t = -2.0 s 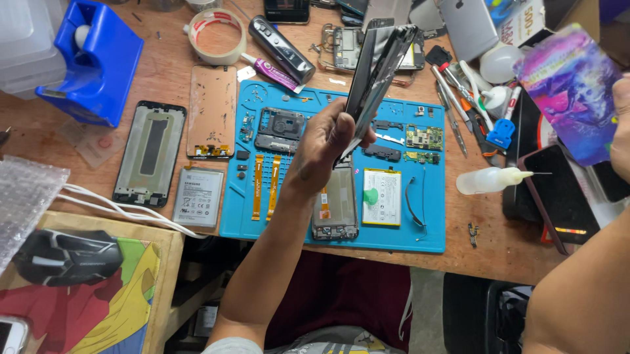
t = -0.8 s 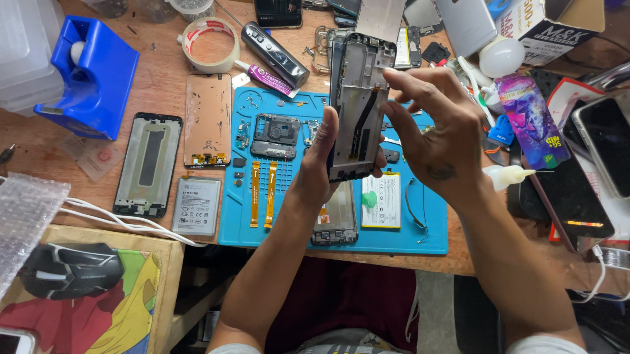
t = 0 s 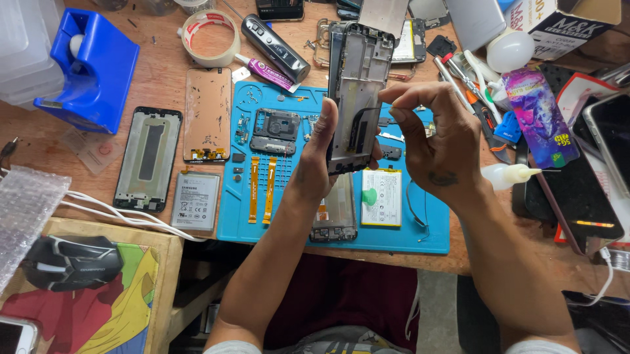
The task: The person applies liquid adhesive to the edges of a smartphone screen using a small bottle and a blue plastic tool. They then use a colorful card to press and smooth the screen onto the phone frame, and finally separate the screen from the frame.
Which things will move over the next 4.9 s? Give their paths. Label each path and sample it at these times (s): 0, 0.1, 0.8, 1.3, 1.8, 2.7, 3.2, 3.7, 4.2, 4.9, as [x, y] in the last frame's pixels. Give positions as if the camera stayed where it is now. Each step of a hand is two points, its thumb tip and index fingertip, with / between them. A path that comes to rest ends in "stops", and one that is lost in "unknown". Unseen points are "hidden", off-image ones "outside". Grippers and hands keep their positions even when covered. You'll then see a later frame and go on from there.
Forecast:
glossy smartphone screen with ribbon cable: [335, 84] [335, 83] [320, 82] [324, 82] [325, 83] [335, 84] [352, 90] [339, 87] [324, 85] [317, 83]
gray smartphone frame: [359, 98] [360, 98] [348, 94] [351, 93] [352, 94] [355, 80] [375, 84] [358, 82] [349, 92] [344, 92]
left hand: [318, 104]/[376, 116] [320, 103]/[378, 121] [309, 103]/[370, 119] [310, 104]/[354, 98] [312, 102]/[352, 95] [355, 138]/[358, 104] [380, 152]/[358, 99] [361, 135]/[363, 109] [321, 112]/[363, 116] [309, 107]/[365, 115]
right hand: [396, 106]/[405, 104] [399, 110]/[407, 105] [385, 142]/[397, 113] [359, 152]/[367, 141] [361, 160]/[369, 150] [361, 142]/[365, 139] [367, 144]/[378, 140] [368, 139]/[372, 136] [368, 151]/[365, 146] [380, 124]/[391, 123]

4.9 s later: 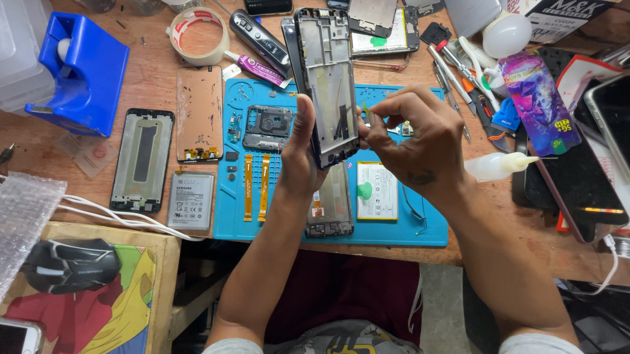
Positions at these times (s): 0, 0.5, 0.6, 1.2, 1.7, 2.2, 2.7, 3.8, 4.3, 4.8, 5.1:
glossy smartphone screen with ribbon cable: [300, 79] [316, 84] [320, 84] [312, 84] [308, 83] [352, 91] [338, 80] [265, 93] [285, 97] [292, 98] [284, 98]
gray smartphone frame: [329, 87] [345, 93] [347, 94] [342, 93] [338, 93] [371, 89] [413, 92] [427, 88] [423, 97] [427, 93] [427, 88]
left hand: [293, 104]/[353, 109] [312, 109]/[366, 113] [317, 111]/[365, 111] [306, 106]/[366, 114] [296, 109]/[360, 110] [365, 135]/[363, 113] [368, 142]/[353, 92] [315, 120]/[309, 77] [368, 131]/[313, 60] [364, 124]/[320, 65] [341, 110]/[305, 62]
right hand: [367, 117]/[378, 116] [374, 110]/[380, 109] [373, 110]/[381, 110] [370, 119]/[362, 105] [389, 117]/[367, 104] [367, 143]/[388, 61] [411, 121]/[402, 61] [442, 119]/[432, 53] [409, 149]/[427, 52] [415, 150]/[441, 50] [422, 136]/[440, 42]

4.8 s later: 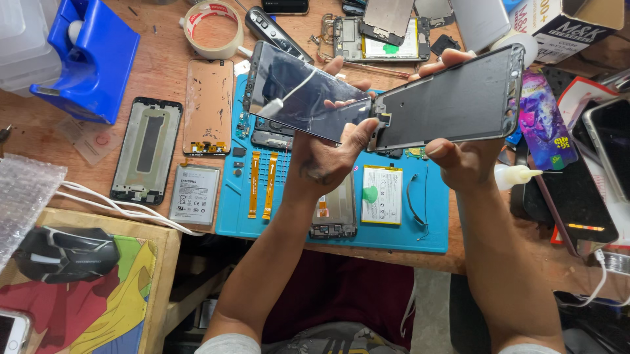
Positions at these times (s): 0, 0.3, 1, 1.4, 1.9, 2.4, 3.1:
glossy smartphone screen with ribbon cable: [308, 93] [299, 93] [306, 85] [291, 86] [293, 85] [291, 89] [279, 86]
gray smartphone frame: [448, 99] [448, 95] [448, 94] [427, 112] [437, 120] [444, 116] [479, 93]
left hand: [378, 125]/[339, 64] [356, 110]/[323, 59] [366, 116]/[341, 120] [320, 87]/[308, 130] [311, 85]/[305, 132] [313, 90]/[325, 113] [296, 89]/[307, 97]
right hand: [434, 153]/[463, 59] [442, 141]/[462, 51] [432, 142]/[460, 55] [401, 161]/[440, 67] [365, 159]/[409, 74] [381, 150]/[418, 79] [425, 138]/[440, 53]

